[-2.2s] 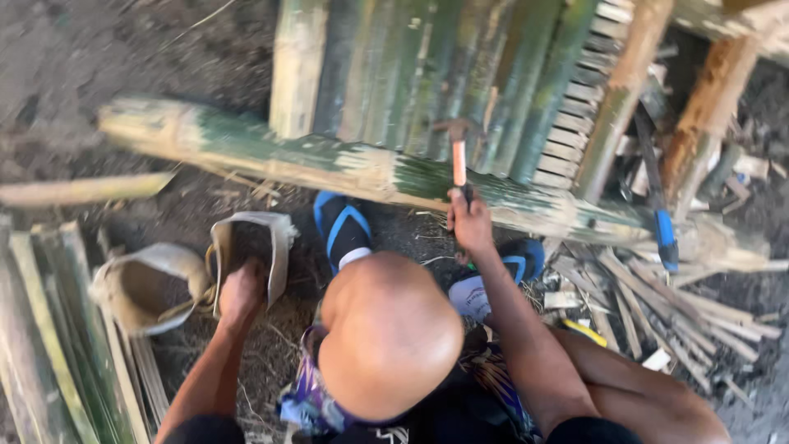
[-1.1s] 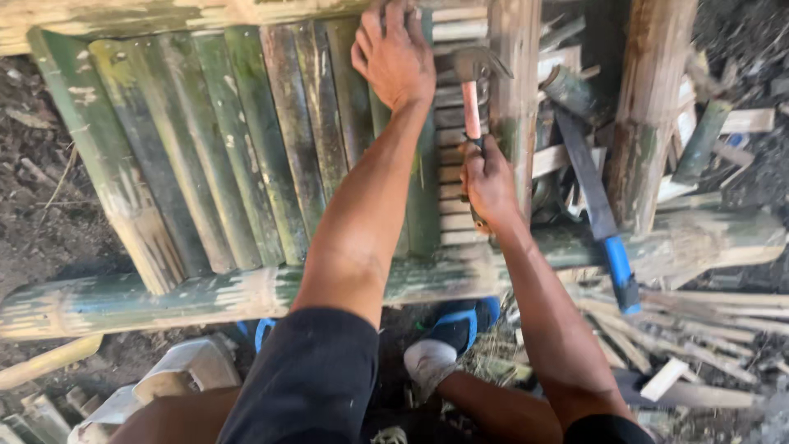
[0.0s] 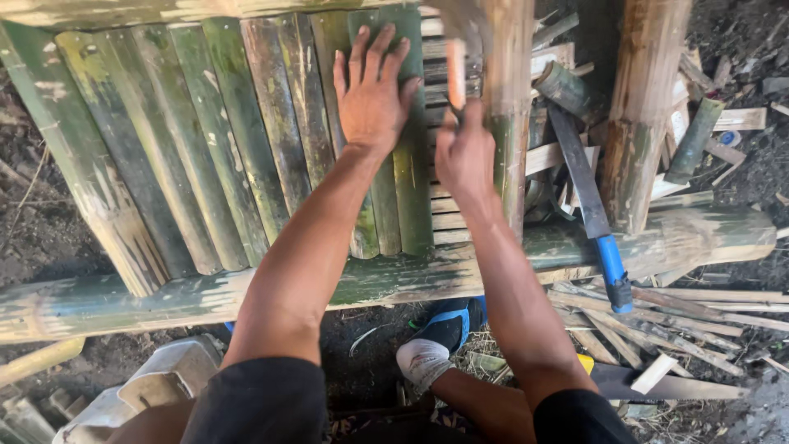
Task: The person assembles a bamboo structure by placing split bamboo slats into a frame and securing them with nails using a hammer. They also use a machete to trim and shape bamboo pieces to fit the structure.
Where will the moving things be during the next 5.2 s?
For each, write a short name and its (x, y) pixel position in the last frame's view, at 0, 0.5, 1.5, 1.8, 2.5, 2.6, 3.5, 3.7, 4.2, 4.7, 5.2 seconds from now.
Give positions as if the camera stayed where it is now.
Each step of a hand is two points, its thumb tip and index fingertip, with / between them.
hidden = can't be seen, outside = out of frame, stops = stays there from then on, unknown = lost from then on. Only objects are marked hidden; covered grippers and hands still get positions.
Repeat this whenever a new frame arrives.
claw hammer with orange and black handle: (456, 86) (466, 97) (454, 269) (430, 283) (387, 299) (406, 303) (422, 305) (420, 305) (423, 295) (432, 288) (431, 286)
left hand: (414, 82)/(400, 42) (412, 77)/(397, 40) (155, 363)/(152, 360) (194, 400)/(192, 385) (111, 409)/(116, 398) (76, 389)/(82, 373) (402, 244)/(397, 238) (402, 243)/(397, 239) (402, 242)/(397, 236) (401, 242)/(391, 225) (393, 235)/(399, 202)
right hand: (450, 116)/(462, 103) (447, 130)/(456, 120) (454, 297)/(460, 286) (425, 305)/(438, 300) (388, 322)/(393, 318) (406, 328)/(407, 320) (430, 334)/(428, 293) (427, 336)/(426, 305) (433, 332)/(434, 299) (439, 320)/(443, 280) (440, 316)/(437, 273)

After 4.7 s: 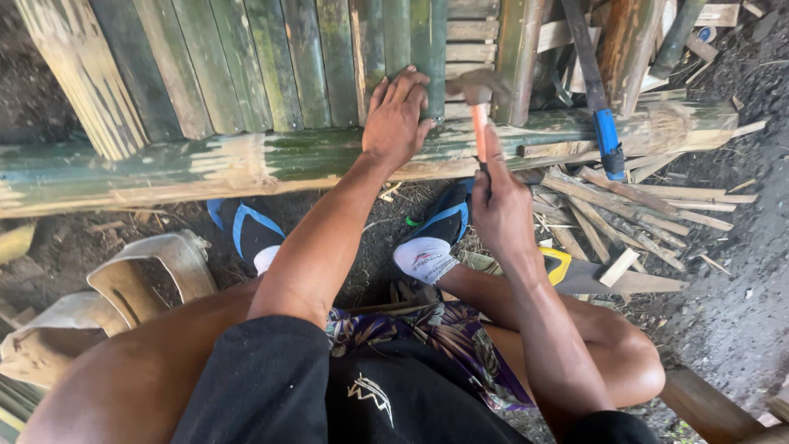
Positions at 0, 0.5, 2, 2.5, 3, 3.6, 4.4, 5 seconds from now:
claw hammer with orange and black handle: (481, 138) (478, 139) (462, 164) (422, 170) (355, 193) (468, 180) (482, 160) (471, 145)
left hand: (430, 125)/(423, 104) (421, 120)/(432, 81) (404, 122)/(427, 78) (171, 157)/(168, 155) (182, 281)/(187, 282) (219, 171)/(212, 160) (424, 119)/(423, 117) (425, 121)/(420, 122)
right hand: (482, 175)/(495, 124) (482, 173)/(487, 122) (459, 195)/(474, 163) (417, 199)/(431, 166) (363, 218)/(365, 187) (460, 204)/(469, 181) (489, 201)/(498, 149) (476, 187)/(481, 136)

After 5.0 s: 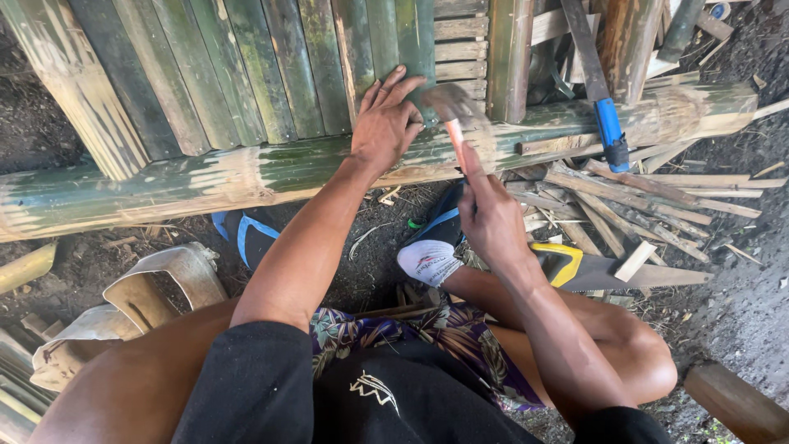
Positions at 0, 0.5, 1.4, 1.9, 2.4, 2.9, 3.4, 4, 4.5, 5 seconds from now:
claw hammer with orange and black handle: (460, 150) (464, 154) (457, 142) (480, 135) (462, 148) (475, 163) (462, 131) (452, 139) (449, 174) (465, 175)
left hand: (418, 127)/(413, 128) (418, 126)/(413, 128) (415, 128)/(413, 122) (409, 127)/(420, 83) (394, 121)/(417, 72) (391, 120)/(416, 74) (392, 112)/(416, 71) (394, 117)/(418, 73) stops
right hand: (468, 192)/(469, 141) (472, 193)/(475, 146) (470, 180)/(469, 133) (485, 180)/(495, 126) (470, 186)/(472, 138) (467, 194)/(477, 154) (478, 174)/(475, 131) (471, 175)/(463, 127) (439, 192)/(456, 176) (451, 196)/(458, 190)

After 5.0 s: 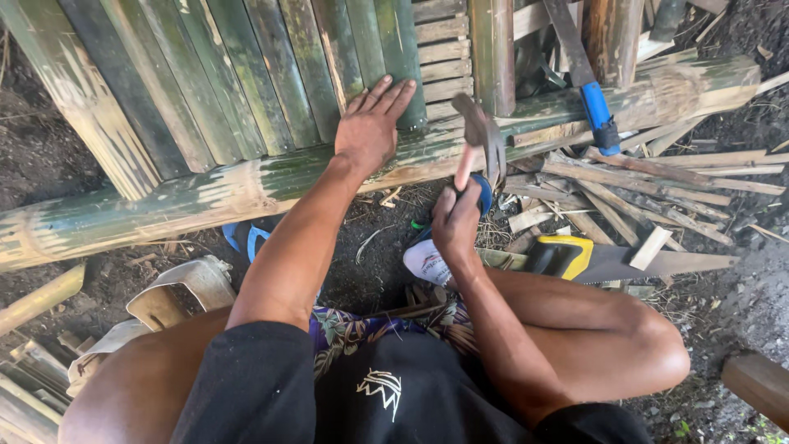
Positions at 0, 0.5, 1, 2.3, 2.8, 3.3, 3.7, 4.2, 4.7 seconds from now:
claw hammer with orange and black handle: (465, 169) (450, 156) (437, 168) (281, 178) (223, 142) stops
green split bamboo slat: hidden hidden hidden outside outside outside outside (178, 105) (438, 57)
left hand: (387, 122)/(410, 77) (385, 118)/(408, 79) (387, 119)/(410, 78) (145, 426)/(134, 415) outside outside outside (177, 162)/(180, 82) (436, 45)/(451, 50)
right hand: (449, 191)/(456, 184) (445, 177)/(454, 172) (436, 187)/(449, 180) (279, 248)/(264, 237) (302, 265)/(297, 257) (304, 246)/(300, 235) (329, 175)/(321, 159) (506, 158)/(503, 126) (451, 201)/(444, 204)

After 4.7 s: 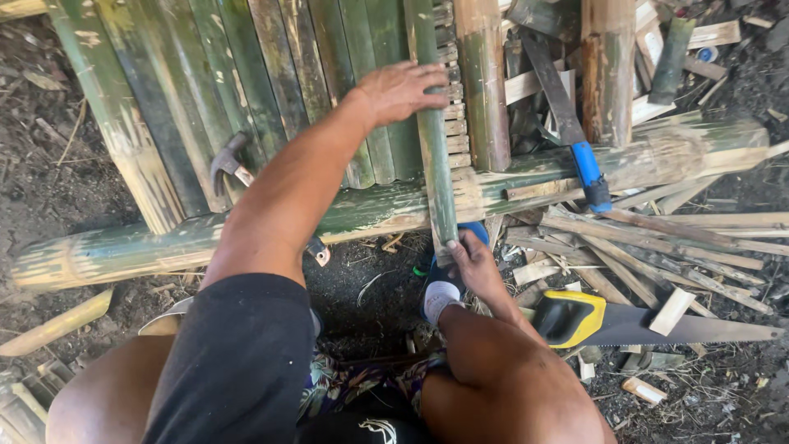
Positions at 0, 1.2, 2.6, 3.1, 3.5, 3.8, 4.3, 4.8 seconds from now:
machete with blue handle: (566, 121) (566, 121) (522, 171) (534, 162) (546, 150) (538, 154) (527, 164) (551, 158)
green split bamboo slat: (430, 111) (432, 139) (410, 180) (407, 201) (505, 207) (491, 216) (489, 220) (414, 192)
left hand: (430, 101)/(448, 103) (430, 171)/(445, 144) (512, 186)/(492, 158) (416, 223)/(414, 186) (456, 250)/(456, 221) (450, 258)/(454, 234) (445, 267)/(454, 253) (421, 215)/(423, 174)
right hand: (451, 241)/(447, 244) (482, 208)/(481, 204) (510, 226)/(530, 208) (520, 226)/(531, 218) (534, 209)/(550, 208) (526, 210)/(545, 208) (520, 217)/(536, 216) (546, 212)/(556, 214)

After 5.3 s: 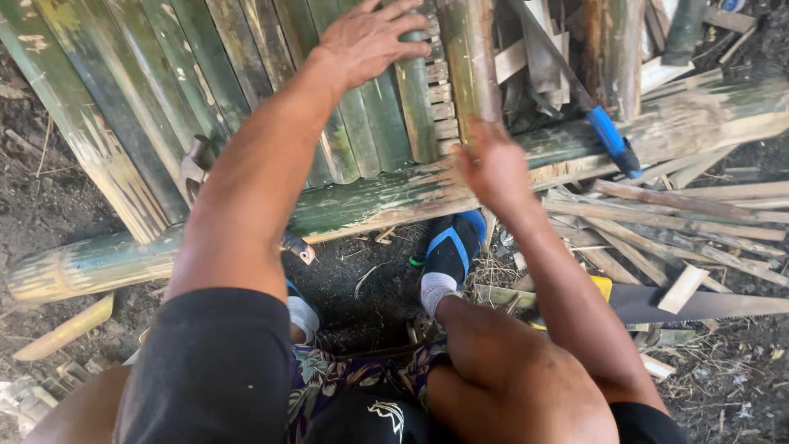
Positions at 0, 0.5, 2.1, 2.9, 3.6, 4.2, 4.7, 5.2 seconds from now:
claw hammer with orange and black handle: (203, 183) (203, 183) (373, 196) (486, 193) (470, 200) (473, 183) (459, 189) (465, 189)
green split bamboo slat: (409, 74) (400, 67) stops
left hand: (393, 51)/(425, 53) (321, 83)/(353, 39) (153, 335)/(154, 321) (433, 130)/(438, 122) (432, 138)/(434, 131) (416, 144)/(439, 96) (411, 145)/(435, 96) (333, 129)/(356, 100)
right hand: (460, 144)/(472, 112) (412, 147)/(428, 94) (384, 240)/(391, 224) (473, 222)/(477, 218) (462, 222)/(474, 204) (466, 207)/(477, 203) (462, 209)/(471, 201) (459, 216)/(472, 215)

